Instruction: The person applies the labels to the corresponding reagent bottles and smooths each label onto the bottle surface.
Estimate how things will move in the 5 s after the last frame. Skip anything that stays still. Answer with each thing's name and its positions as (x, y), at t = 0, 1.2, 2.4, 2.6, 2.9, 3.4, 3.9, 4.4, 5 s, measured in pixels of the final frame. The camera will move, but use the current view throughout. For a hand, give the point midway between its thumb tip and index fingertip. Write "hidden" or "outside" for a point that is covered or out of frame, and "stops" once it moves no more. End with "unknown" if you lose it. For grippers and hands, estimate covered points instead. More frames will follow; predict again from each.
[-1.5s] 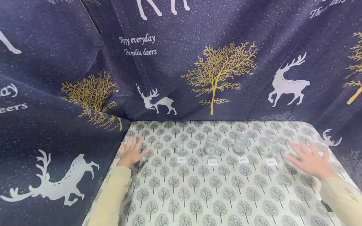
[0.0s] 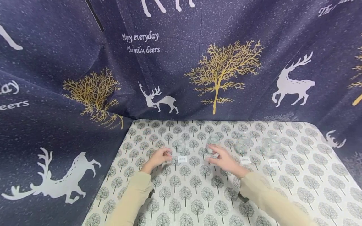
left hand: (171, 155) (179, 159) (180, 159) (180, 158) (180, 156) (180, 155) (183, 158) (183, 161) (184, 162)
right hand: (206, 153) (184, 158) (185, 161) (186, 161) (187, 161) (189, 159) (188, 162) stops

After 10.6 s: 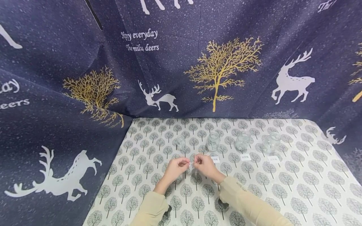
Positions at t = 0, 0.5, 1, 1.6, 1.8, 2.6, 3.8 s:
small white printed label: (191, 166) (190, 164) (192, 164) (192, 165) (194, 163) (197, 163) (188, 158)
white label backing paper: hidden hidden hidden (189, 165) (186, 162) (181, 161) hidden
left hand: (189, 164) (186, 164) (189, 165) (187, 164) (184, 161) (177, 160) (184, 157)
right hand: (194, 165) (194, 166) (195, 163) (194, 163) (195, 162) (196, 162) (192, 158)

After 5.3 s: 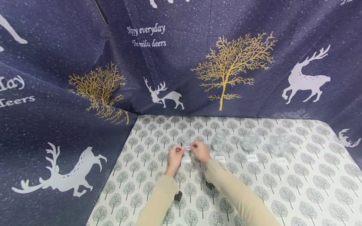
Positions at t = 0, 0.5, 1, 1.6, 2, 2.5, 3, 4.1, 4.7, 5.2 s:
left hand: (183, 150) (183, 148) (183, 147) (183, 141) (184, 141) (185, 143) (183, 143) (185, 143) stops
right hand: (190, 148) (190, 148) (190, 147) (188, 142) stops

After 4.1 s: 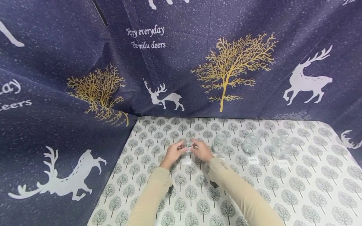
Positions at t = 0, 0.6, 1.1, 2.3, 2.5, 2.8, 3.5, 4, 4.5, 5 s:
left hand: (185, 145) (187, 145) (187, 145) (184, 145) (185, 145) (185, 145) (185, 145) (184, 142) (181, 134) (210, 151)
right hand: (189, 144) (189, 145) (189, 145) (191, 143) (190, 144) (190, 144) (189, 144) (189, 145) (199, 145) (219, 158)

